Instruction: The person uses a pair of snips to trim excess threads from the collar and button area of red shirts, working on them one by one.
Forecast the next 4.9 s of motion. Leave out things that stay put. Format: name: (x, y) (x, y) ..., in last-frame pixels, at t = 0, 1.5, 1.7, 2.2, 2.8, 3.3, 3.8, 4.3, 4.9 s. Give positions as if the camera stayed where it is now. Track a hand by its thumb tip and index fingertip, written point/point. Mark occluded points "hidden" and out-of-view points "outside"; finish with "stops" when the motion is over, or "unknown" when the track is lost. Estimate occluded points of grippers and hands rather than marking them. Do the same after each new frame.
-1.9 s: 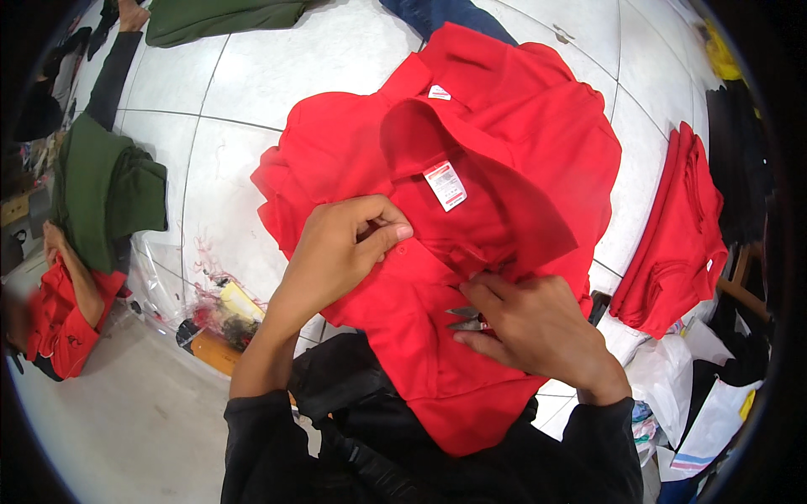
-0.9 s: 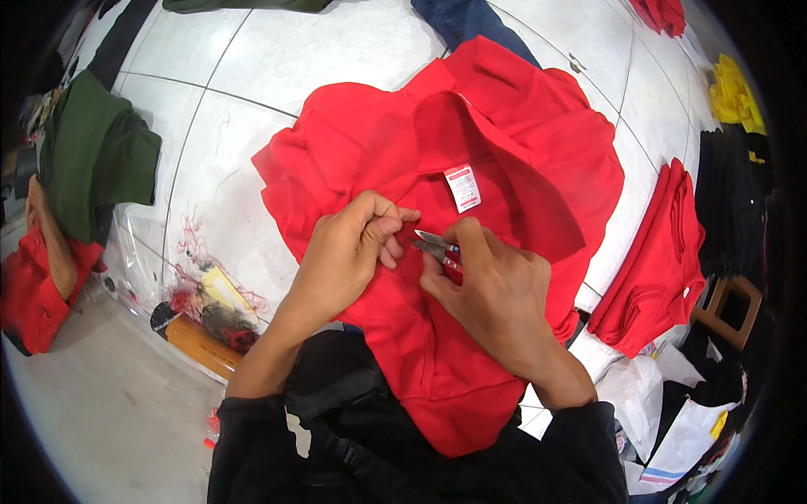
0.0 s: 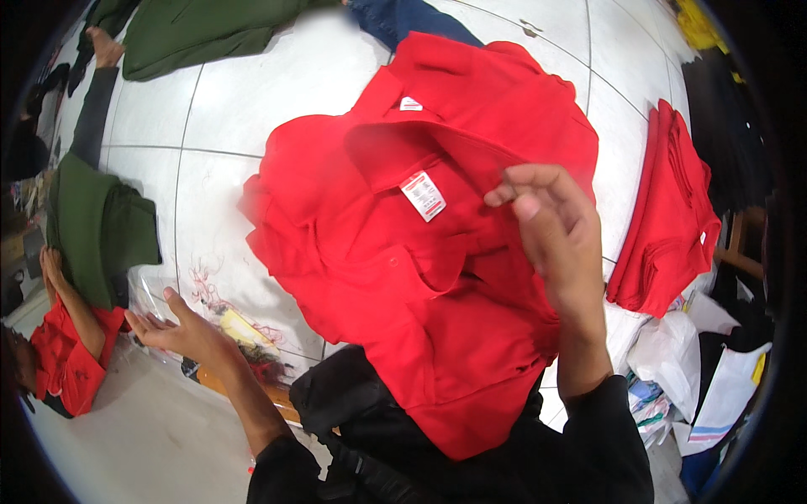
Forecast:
red polo shirt: (429, 275) (415, 290) (420, 289) (416, 246) (452, 280) (468, 281) (459, 282) (450, 293) (455, 286)
thread snips with red and blue handles: (509, 184) (567, 188) (533, 205) (373, 299) (552, 187) (555, 184) (548, 193) (556, 238) (540, 251)
left hand: (166, 290)/(140, 292) (329, 306)/(331, 288) (325, 309)/(329, 296) (320, 316)/(321, 310) (362, 290)/(378, 273) (462, 245)/(461, 242) (445, 238)/(441, 226) (463, 263)/(465, 216) (454, 244)/(462, 236)
right hand: (515, 190)/(505, 175) (580, 168)/(539, 162) (513, 214)/(514, 176) (373, 310)/(378, 283) (551, 198)/(549, 180) (556, 189)/(547, 179) (546, 204)/(549, 183) (534, 243)/(551, 213) (515, 265)/(532, 231)

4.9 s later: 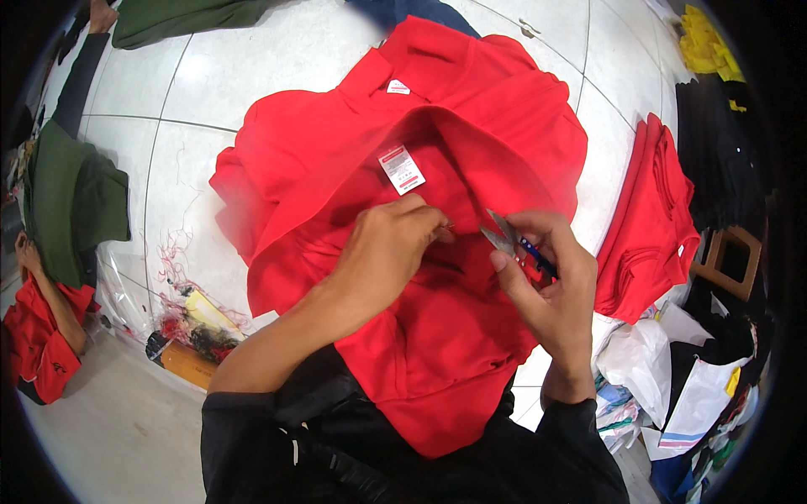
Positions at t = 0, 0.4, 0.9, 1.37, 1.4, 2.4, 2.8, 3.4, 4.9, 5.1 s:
red polo shirt: (429, 277) (425, 281) (428, 280) (411, 271) (410, 271) (427, 245) (443, 243) (428, 241) (419, 247) (417, 247)
thread snips with red and blue handles: (520, 246) (465, 262) (474, 255) (500, 255) (499, 255) (597, 97) (624, 192) (646, 168) (533, 174) (540, 188)
left hand: (430, 233)/(438, 226) (418, 235)/(417, 233) (401, 270)/(398, 264) (248, 273)/(237, 253) (315, 269)/(319, 242) (299, 83)/(288, 104) (315, 222)/(305, 203) (232, 84)/(242, 95) (408, 222)/(409, 198) (416, 214)/(412, 204)
right hand: (493, 258)/(512, 224) (469, 274)/(479, 252) (468, 263)/(485, 260) (487, 268)/(508, 251) (488, 267)/(510, 250) (563, 95)/(578, 100) (592, 170)/(603, 166) (612, 165)/(618, 176) (496, 165)/(494, 172) (503, 179)/(502, 182)

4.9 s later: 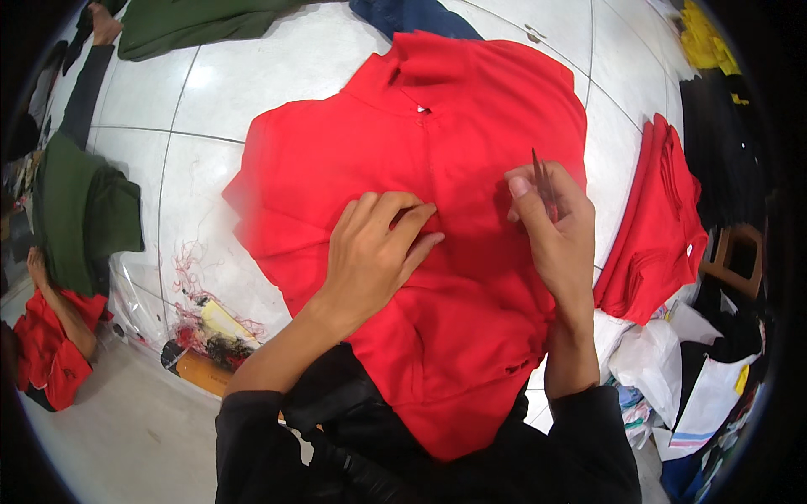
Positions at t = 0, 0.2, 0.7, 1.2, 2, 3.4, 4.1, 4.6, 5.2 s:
thread snips with red and blue handles: (545, 186) (552, 200) (509, 225) (441, 153) (533, 270) (460, 205) (546, 187) (551, 204) (492, 241)
left hand: (424, 233)/(424, 211) (431, 226)/(427, 216) (415, 243)/(407, 236) (418, 225)/(416, 217) (444, 243)/(445, 228) (154, 252)/(130, 256) (425, 219)/(422, 197) (440, 229)/(449, 210) (422, 238)/(420, 231)
right hand: (509, 179)/(507, 184) (516, 191)/(515, 194) (488, 237)/(510, 198) (439, 173)/(428, 152) (530, 278)/(521, 251) (479, 215)/(493, 192) (522, 188)/(541, 157) (532, 203)/(549, 176) (483, 250)/(497, 218)

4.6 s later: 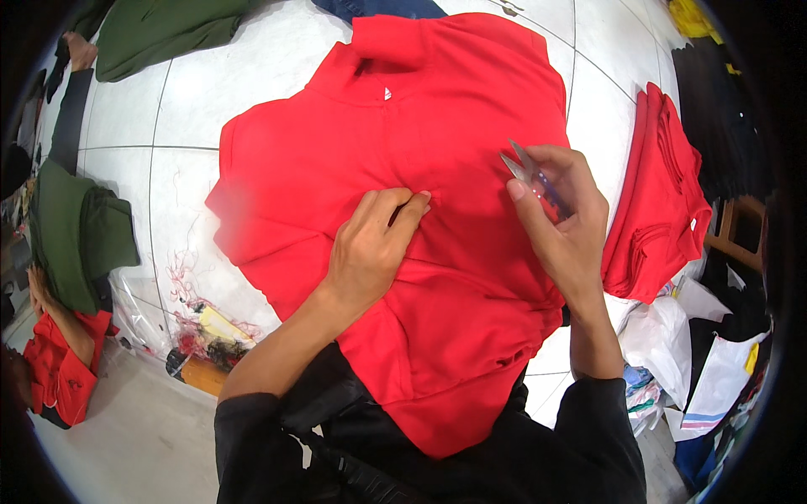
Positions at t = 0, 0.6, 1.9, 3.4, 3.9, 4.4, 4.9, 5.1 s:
red polo shirt: (416, 246) (413, 257) (407, 250) (397, 250) (395, 249) (388, 232) (409, 220) (411, 218)
thread snips with red and blue handles: (535, 183) (471, 227) (517, 214) (465, 224) (458, 224) (412, 169) (447, 157) (448, 157)
left hand: (419, 217)/(426, 196) (397, 228)/(394, 222) (401, 169)/(385, 189) (408, 157)/(391, 189) (411, 155)/(399, 186) (342, 110)/(388, 88) (403, 177)/(402, 159) (403, 166)/(398, 159)
right hand: (513, 183)/(530, 152) (463, 237)/(474, 202) (496, 222)/(512, 189) (457, 234)/(462, 208) (458, 229)/(464, 216) (397, 182)/(431, 166) (422, 167)/(446, 175) (423, 168)/(445, 175)

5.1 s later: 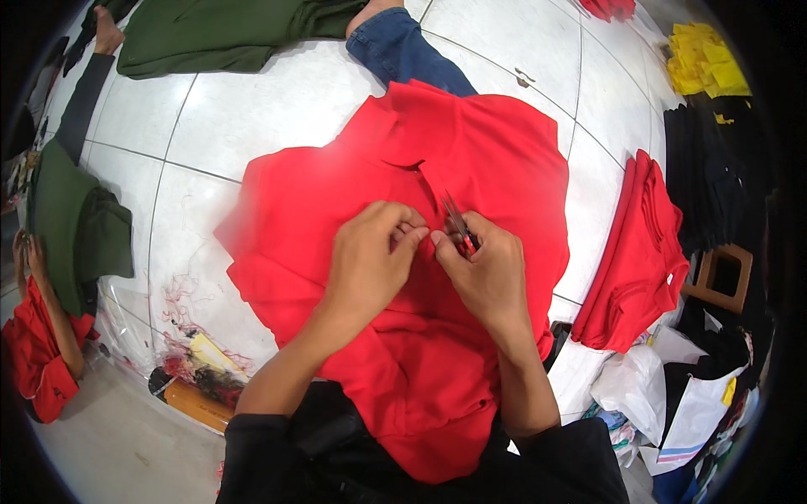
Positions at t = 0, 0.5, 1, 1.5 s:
thread snips with red and blue handles: (460, 228) (460, 234) (459, 212) (474, 148)
left hand: (420, 232)/(415, 225) (424, 226)/(421, 218) (417, 222)/(414, 194) (370, 181)/(384, 147)
right hand: (438, 236)/(455, 244) (441, 236)/(446, 232) (433, 223)/(440, 219) (437, 148)/(445, 159)

